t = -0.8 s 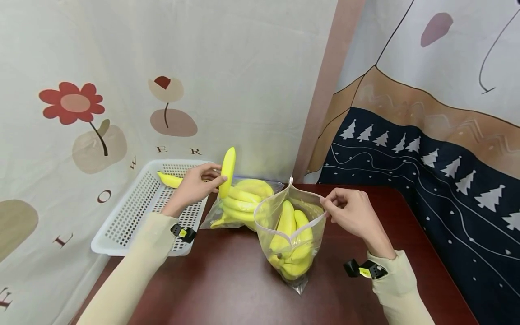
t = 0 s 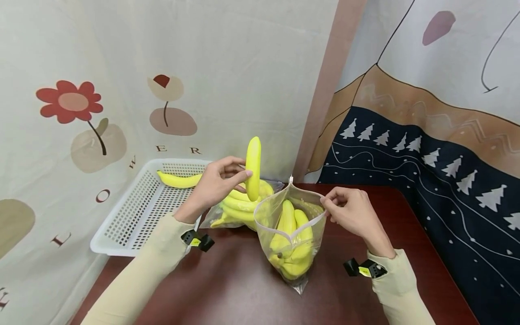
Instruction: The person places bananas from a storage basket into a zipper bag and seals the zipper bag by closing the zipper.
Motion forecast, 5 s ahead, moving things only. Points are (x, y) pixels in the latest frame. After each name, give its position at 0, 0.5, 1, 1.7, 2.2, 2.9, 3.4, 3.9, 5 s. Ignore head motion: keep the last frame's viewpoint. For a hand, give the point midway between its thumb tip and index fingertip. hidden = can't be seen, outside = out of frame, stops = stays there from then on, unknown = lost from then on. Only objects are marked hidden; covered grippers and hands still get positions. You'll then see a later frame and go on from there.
yellow banana: (253, 168) (271, 175) (285, 206) (282, 229) stops
left hand: (244, 170) (260, 179) (277, 206) (274, 208) (263, 186) (227, 170) (210, 167) (191, 171) (179, 184)

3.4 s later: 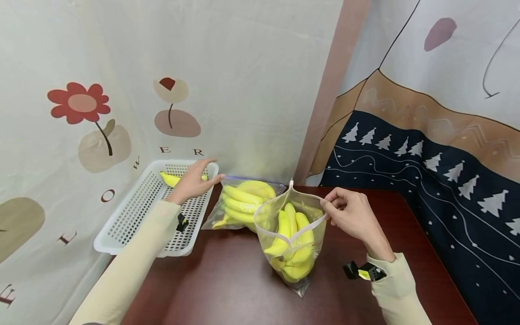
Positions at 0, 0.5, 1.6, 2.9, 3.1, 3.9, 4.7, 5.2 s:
yellow banana: (178, 181) (184, 180) (184, 183) (198, 177) (200, 175) (214, 167) (242, 167) (260, 167)
left hand: (213, 168) (194, 172) (182, 185) (186, 180) (190, 178) (207, 167) (235, 165) (250, 162)

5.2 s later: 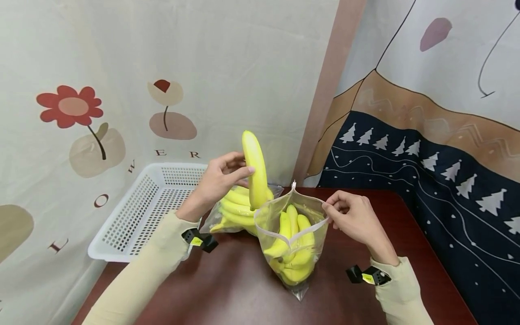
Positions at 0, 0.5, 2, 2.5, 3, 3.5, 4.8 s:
yellow banana: (257, 170) (279, 187) (290, 224) (292, 229) (294, 230) (299, 229) hidden
left hand: (247, 165) (269, 182) (282, 223) (285, 213) (279, 249) (274, 241) (244, 224)
right hand: (318, 209) (319, 209) (315, 205) (314, 205) (319, 202) (321, 197) (323, 212)

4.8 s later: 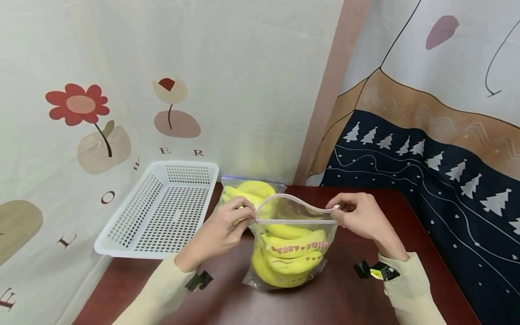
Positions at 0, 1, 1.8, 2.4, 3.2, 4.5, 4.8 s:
left hand: (248, 222) (227, 216) (284, 219) (319, 223) (301, 218) (299, 222) (289, 220)
right hand: (327, 211) (320, 228) (313, 223) (320, 224) (325, 220) (313, 221) (316, 219)

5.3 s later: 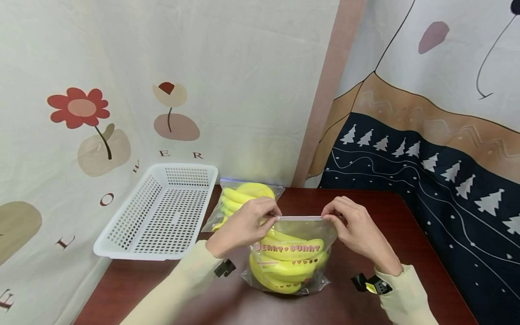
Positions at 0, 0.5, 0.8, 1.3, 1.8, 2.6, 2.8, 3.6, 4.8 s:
clear zipper bag with pink lettering: (288, 254) (290, 253) (293, 251) (293, 251) (294, 251) (302, 249) (304, 247) (315, 232) (315, 215)
left hand: (272, 220) (253, 218) (241, 216) (239, 217) (258, 247) (277, 256) (278, 256) (286, 236) (287, 207)
right hand: (317, 219) (321, 218) (324, 216) (323, 216) (322, 215) (339, 209) (338, 224) (332, 233) (335, 211)

